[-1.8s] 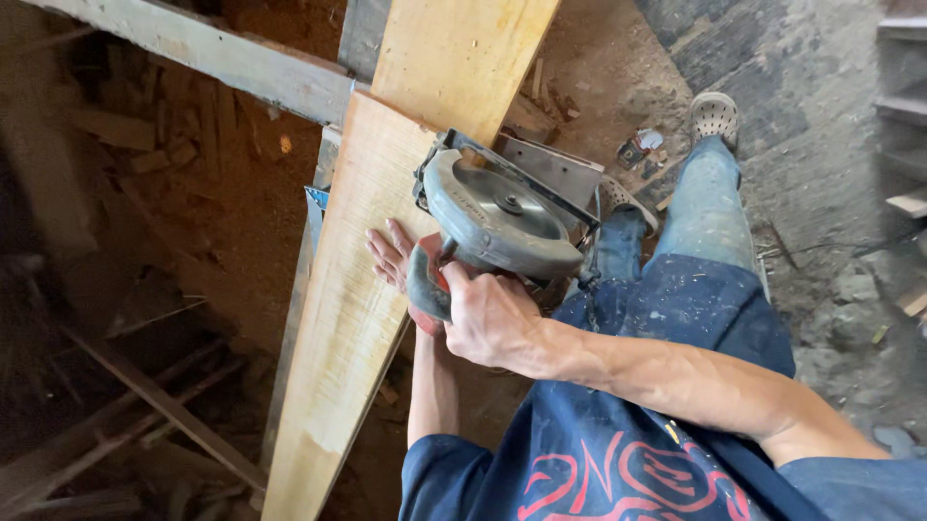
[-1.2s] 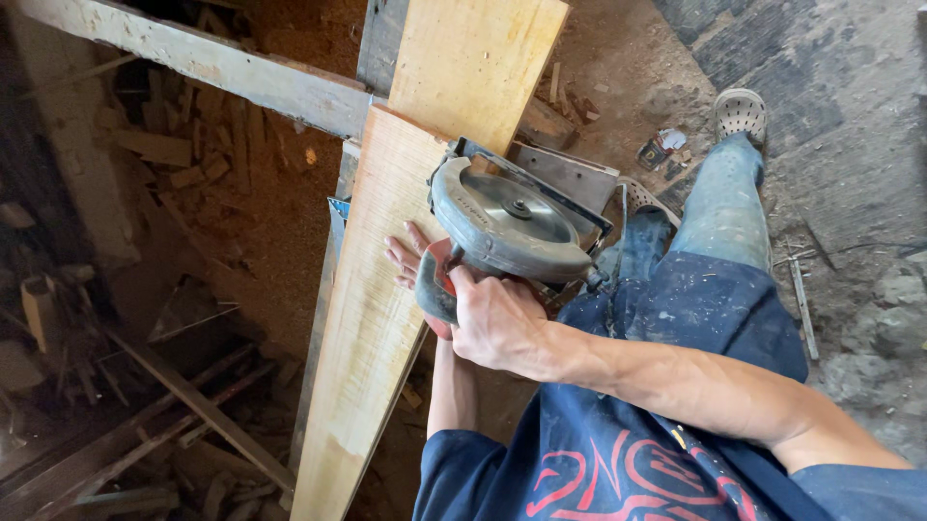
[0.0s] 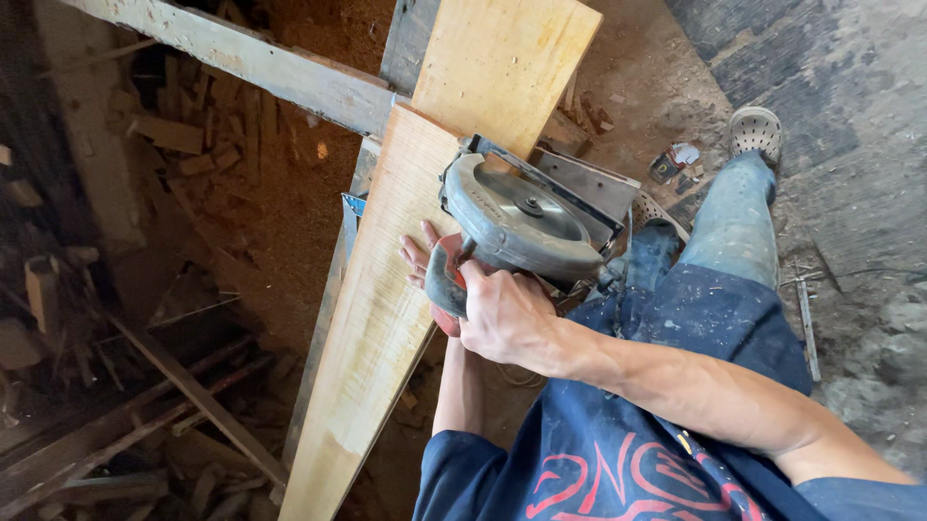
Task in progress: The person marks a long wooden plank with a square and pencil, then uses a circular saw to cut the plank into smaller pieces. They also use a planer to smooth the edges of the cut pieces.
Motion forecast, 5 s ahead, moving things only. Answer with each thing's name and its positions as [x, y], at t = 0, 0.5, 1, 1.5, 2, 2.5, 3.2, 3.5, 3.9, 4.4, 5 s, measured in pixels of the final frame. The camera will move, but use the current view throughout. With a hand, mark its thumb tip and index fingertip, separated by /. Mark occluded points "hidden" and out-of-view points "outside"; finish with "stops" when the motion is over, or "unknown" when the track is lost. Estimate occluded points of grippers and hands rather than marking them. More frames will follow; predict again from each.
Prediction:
red and grey circular saw: [514, 232] [503, 223] [496, 220] [485, 215] [477, 208] [464, 200] [448, 194] [444, 189] [431, 185] [420, 179] [409, 170]
left hand: [457, 246]/[421, 227] [462, 244]/[425, 225] [469, 242]/[424, 224] [450, 241]/[420, 224] [449, 240]/[429, 229] [461, 244]/[449, 239] [469, 245]/[468, 250] [463, 243]/[463, 250] [471, 249]/[463, 250] [472, 253]/[453, 249] [470, 257]/[439, 247]
right hand: [462, 315]/[472, 279] [451, 311]/[460, 274] [446, 306]/[452, 271] [435, 297]/[442, 263] [425, 290]/[430, 253] [416, 284]/[422, 247] [399, 269]/[406, 234] [391, 263]/[402, 232] [367, 259]/[394, 230] [357, 254]/[383, 225] [352, 244]/[373, 216]

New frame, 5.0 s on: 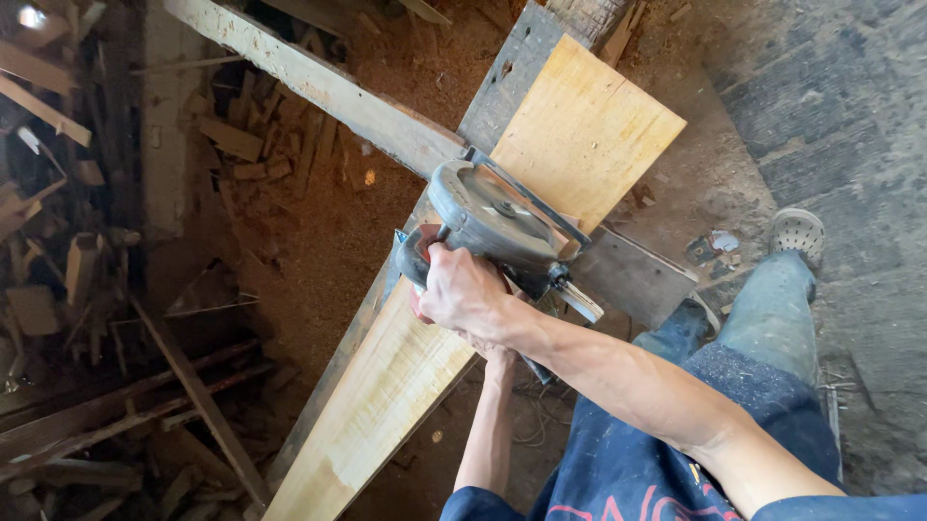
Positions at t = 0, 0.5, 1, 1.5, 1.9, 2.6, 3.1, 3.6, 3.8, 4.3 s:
red and grey circular saw: [484, 229] [476, 221] [467, 212] [459, 205] [450, 200] [429, 192] [414, 240] outside outside outside
left hand: [507, 310]/[479, 295] [496, 306]/[461, 295] [497, 305]/[465, 291] [497, 305]/[469, 290] [509, 304]/[471, 289] [525, 295]/[478, 273] [527, 286]/[480, 269] [684, 195]/[676, 191] [845, 66]/[832, 72] [829, 50]/[818, 62]
right hand: [420, 289]/[440, 265] [410, 284]/[432, 262] [397, 273]/[422, 244] [387, 263]/[413, 243] [384, 255]/[407, 237] [390, 225]/[392, 215] [432, 258]/[431, 216] [852, 47]/outside outside outside

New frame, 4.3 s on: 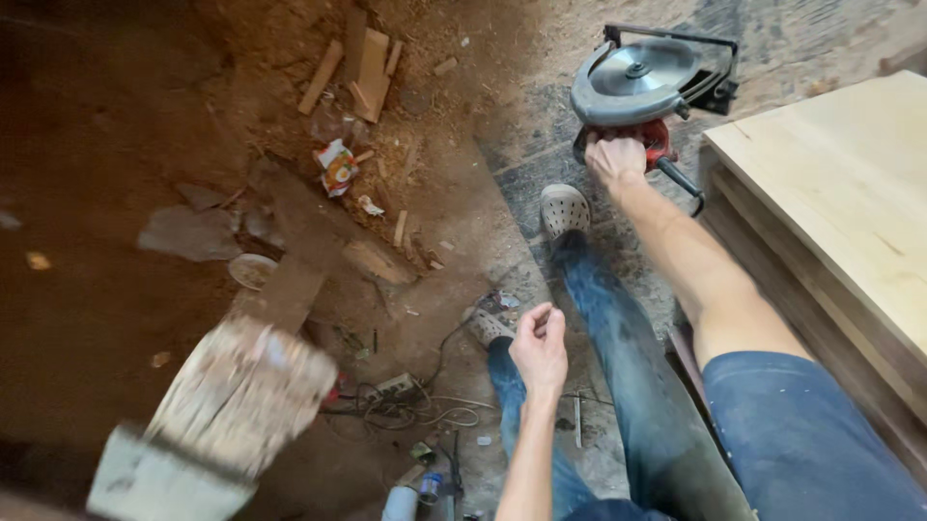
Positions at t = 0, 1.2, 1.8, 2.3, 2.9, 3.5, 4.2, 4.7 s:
red and grey circular saw: [645, 98] [560, 190] stops
left hand: [558, 311]/[551, 305] outside outside outside outside outside outside outside
right hand: [600, 153]/[599, 141] outside outside outside outside outside outside outside

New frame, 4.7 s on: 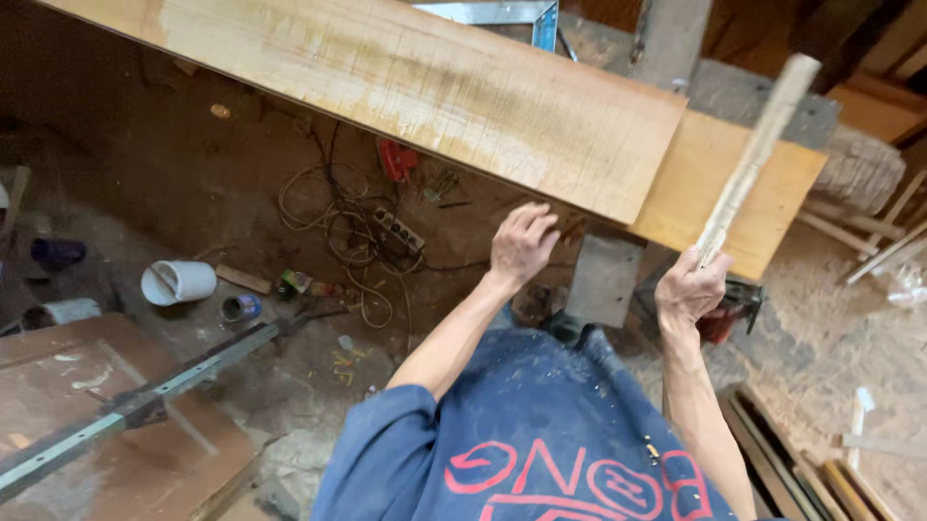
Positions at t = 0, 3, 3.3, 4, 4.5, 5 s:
long pale wooden plank: [369, 72] [418, 67] [412, 83] [378, 16] outside outside
thin wooden strip: [753, 162] hidden hidden hidden [682, 73] [682, 73]
right hand: [696, 240]/[712, 246] [633, 230]/[636, 218] unknown

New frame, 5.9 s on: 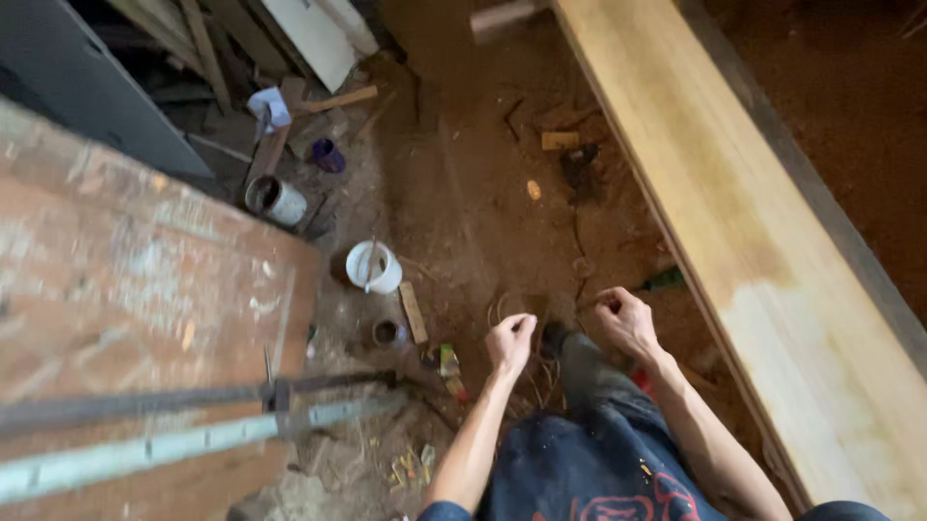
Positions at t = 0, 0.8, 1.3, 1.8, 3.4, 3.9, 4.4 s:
long pale wooden plank: [731, 246] [731, 246] [648, 80] [646, 77] outside outside outside
left hand: [531, 318]/[526, 316] [575, 75]/[570, 78] [583, 35]/[569, 45] [594, 40]/[587, 54] outside outside outside
right hand: [601, 302]/[602, 294] [636, 65]/[638, 62] [668, 33]/[703, 14] unknown

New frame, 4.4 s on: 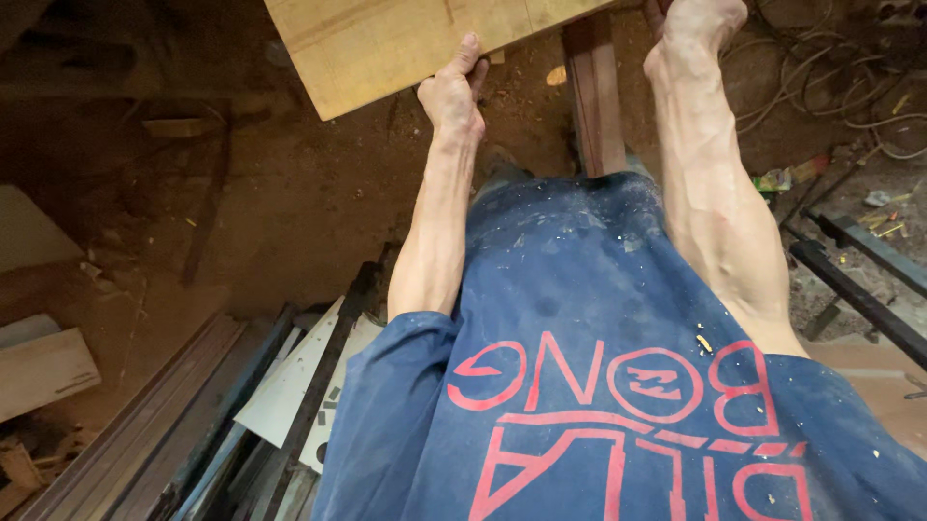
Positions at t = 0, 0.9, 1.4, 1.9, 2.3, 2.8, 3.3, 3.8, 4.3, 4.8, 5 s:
long pale wooden plank: [427, 36] [458, 27] [470, 25] [477, 21] [500, 5] outside outside [486, 194] stops
left hand: [469, 39]/[461, 36] [477, 38]/[473, 39] [481, 42]/[472, 40] [478, 44]/[467, 40] [475, 37]/[469, 37] [473, 36]/[468, 37] [473, 40]/[464, 38] [529, 33]/[498, 64] outside [643, 100]/[622, 87] [650, 136]/[635, 118]
right hand: outside outside outside outside outside outside outside outside outside [688, 117]/[702, 95] [679, 168]/[690, 159]

